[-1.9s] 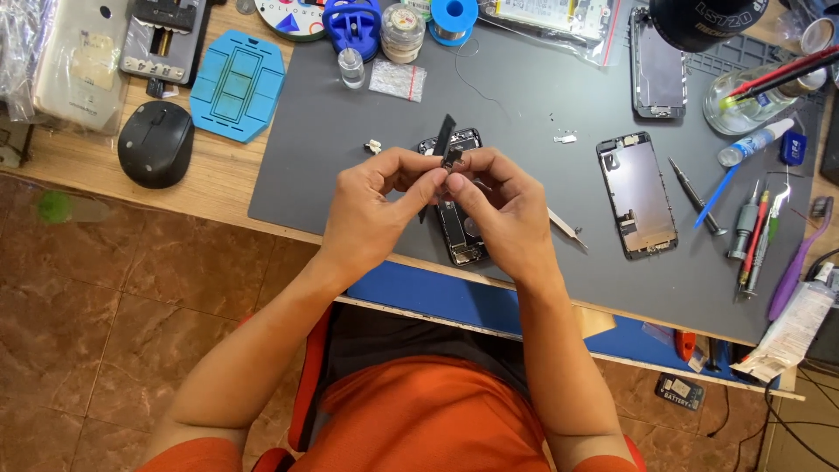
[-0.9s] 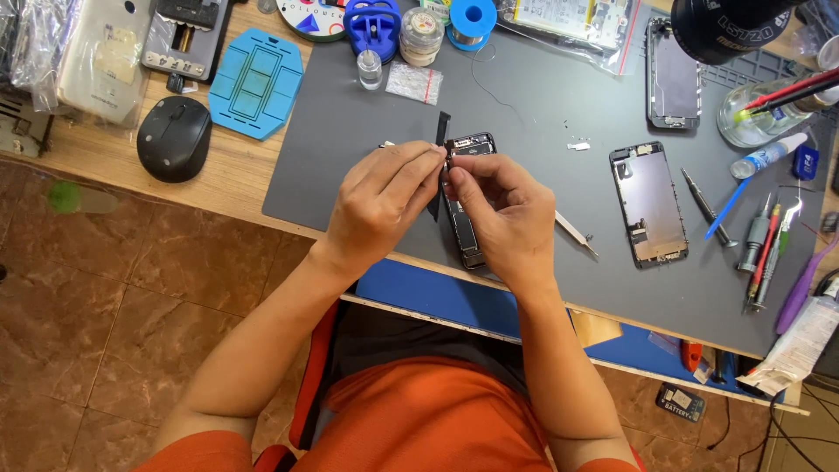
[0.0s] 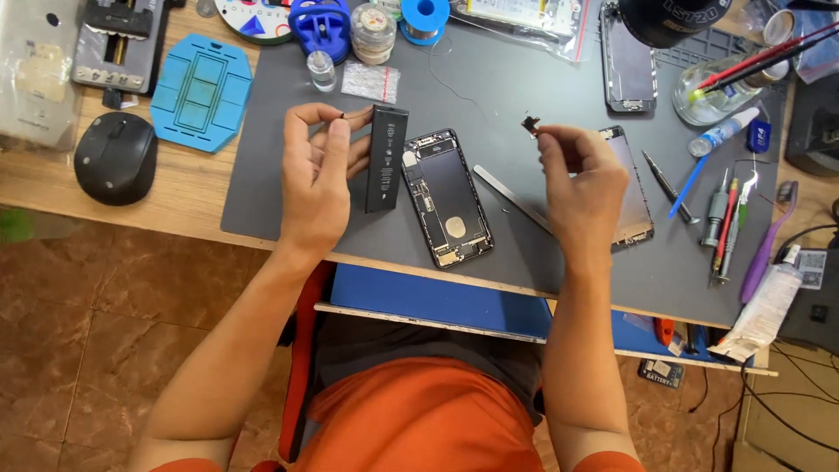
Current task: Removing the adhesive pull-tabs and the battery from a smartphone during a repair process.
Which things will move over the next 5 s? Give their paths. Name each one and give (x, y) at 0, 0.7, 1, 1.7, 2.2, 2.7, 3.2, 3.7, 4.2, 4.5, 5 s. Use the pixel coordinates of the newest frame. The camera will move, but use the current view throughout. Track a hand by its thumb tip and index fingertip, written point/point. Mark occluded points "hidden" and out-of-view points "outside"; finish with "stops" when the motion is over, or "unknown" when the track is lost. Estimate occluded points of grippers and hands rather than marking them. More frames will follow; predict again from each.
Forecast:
black phone battery: (385, 159) (413, 157) (418, 159) (427, 179) (426, 169) (399, 206) (412, 178) (404, 173) (428, 175) (433, 171) (445, 162)
small L-shaped pull-tab: (531, 125) (529, 163) stops
left hand: (338, 128)/(342, 120) (382, 161)/(381, 132) (419, 173)/(428, 162) (385, 147)/(399, 153) (381, 161)/(393, 143) (398, 179)/(413, 174) (409, 176)/(409, 167) (366, 142)/(388, 165) (406, 189)/(416, 171) (420, 206)/(439, 185) (415, 176)/(416, 225)
right hand: (539, 138)/(537, 132) (436, 187)/(429, 181) (427, 190)/(432, 185) (475, 170)/(464, 178) (453, 167)/(453, 170) (427, 200)/(426, 193) (471, 143)/(449, 145) (441, 178)/(435, 167) (469, 149)/(463, 151) (467, 146)/(461, 151) (489, 142)/(474, 146)

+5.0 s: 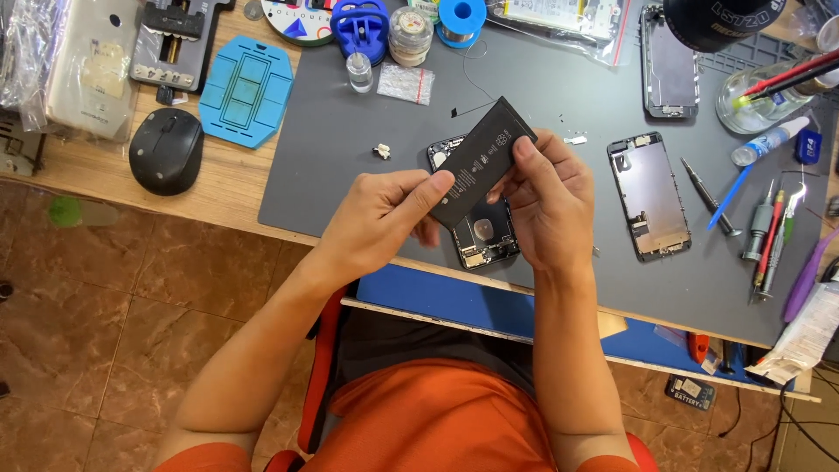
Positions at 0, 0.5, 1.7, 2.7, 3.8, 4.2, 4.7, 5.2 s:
black phone battery: (478, 163) (483, 163) (365, 172) (355, 164) stops
crumpled white adhesive wad: (381, 151) (381, 151) (251, 58) (430, 156) (426, 133) (434, 130) (429, 131) (425, 133)
small L-shaped pull-tab: (563, 167) (563, 167) (563, 167) (556, 166) (547, 137) stops
left hand: (449, 175)/(447, 224) (447, 180)/(437, 239) (255, 69)/(253, 31) (434, 161)/(441, 148) (420, 138)/(424, 132) (425, 144)/(432, 127) (400, 121)/(416, 109) (423, 132)/(427, 125)
right hand: (523, 144)/(507, 148) (500, 148)/(480, 153) (356, 226)/(363, 172) (568, 172)/(574, 169) (589, 143)/(597, 144) (592, 135)/(590, 131) (626, 132)/(623, 127) (547, 210)/(548, 208)

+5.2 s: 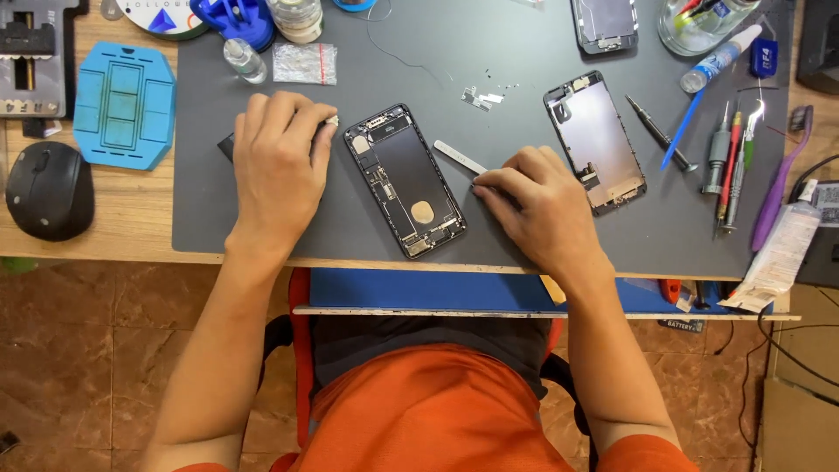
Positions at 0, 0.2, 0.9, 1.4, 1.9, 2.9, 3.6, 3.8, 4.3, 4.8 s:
crumpled white adhesive wad: (332, 121) (348, 120) (451, 207) (561, 190) (534, 193) (577, 212) (556, 196) hidden hidden hidden
metal tweezers: (469, 164) (469, 164) (469, 164) (469, 164) (511, 174) (569, 233) (547, 245) (537, 262) (491, 257) (494, 256)
left hand: (329, 120)/(331, 112) (346, 125)/(350, 116) (435, 211)/(450, 197) (503, 192)/(521, 185) (498, 190)/(511, 198) (532, 240)/(549, 223) (520, 249)/(543, 227) (514, 241)/(523, 250) (487, 234)/(494, 234) (490, 233)/(496, 240)
right hand: (482, 183)/(482, 181) (477, 177)/(480, 178) (457, 208)/(463, 197) (573, 187)/(573, 185) (548, 192)/(548, 192) (591, 193)/(585, 205) (562, 206)/(558, 188) (504, 201)/(510, 195) (532, 185)/(528, 172) (538, 197)/(548, 196)

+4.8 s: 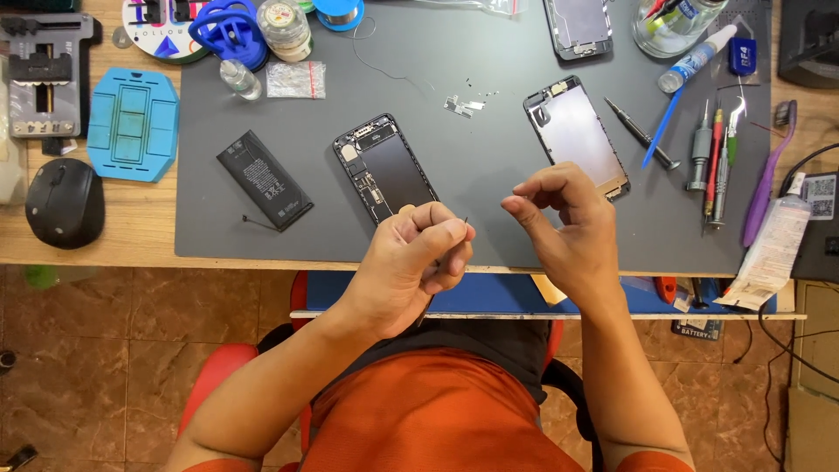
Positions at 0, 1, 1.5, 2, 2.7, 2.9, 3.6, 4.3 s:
crumpled white adhesive wad: hidden (529, 210) (491, 216) (491, 217) (482, 219) (475, 222) (488, 222) (503, 226)
metal tweezers: (452, 244) (424, 231) (382, 244) (389, 249) (398, 236) (398, 233) (417, 239) (459, 255)
left hand: (461, 227)/(469, 235) (461, 217)/(471, 216) (472, 220)/(468, 208) (468, 223)/(469, 205) (457, 223)/(459, 213) (453, 220)/(451, 213) (438, 218)/(443, 211) (452, 267)/(452, 260)
right hand: (512, 195)/(522, 193) (526, 221)/(529, 206) (497, 222)/(501, 209) (496, 224)/(505, 212) (485, 228)/(495, 219) (480, 231)/(491, 222) (490, 231)/(503, 219) (502, 233)/(513, 222)

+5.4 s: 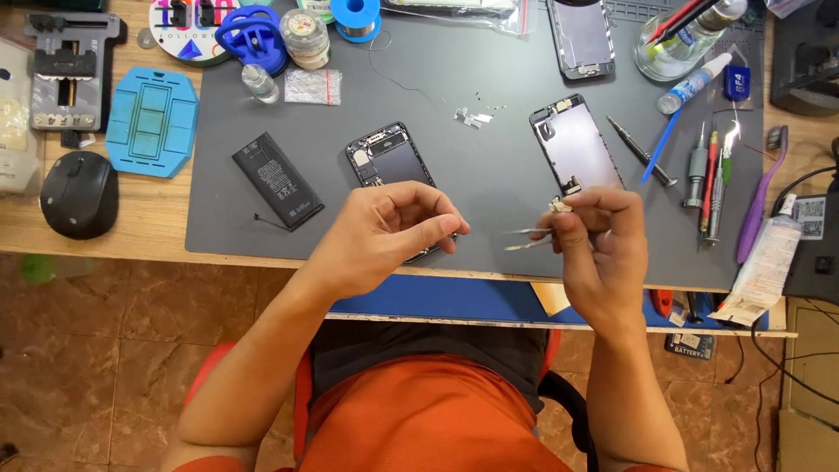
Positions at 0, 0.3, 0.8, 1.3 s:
crumpled white adhesive wad: (560, 207) (499, 233) (476, 233) hidden
metal tweezers: (543, 236) (513, 295) (494, 289) (565, 199)
left hand: (453, 225)/(457, 221) (473, 234)/(480, 229) (476, 246)/(482, 208) (504, 185)/(508, 181)
right hand: (563, 213)/(571, 203) (504, 237)/(507, 221) (484, 240)/(485, 215) (556, 207)/(568, 192)

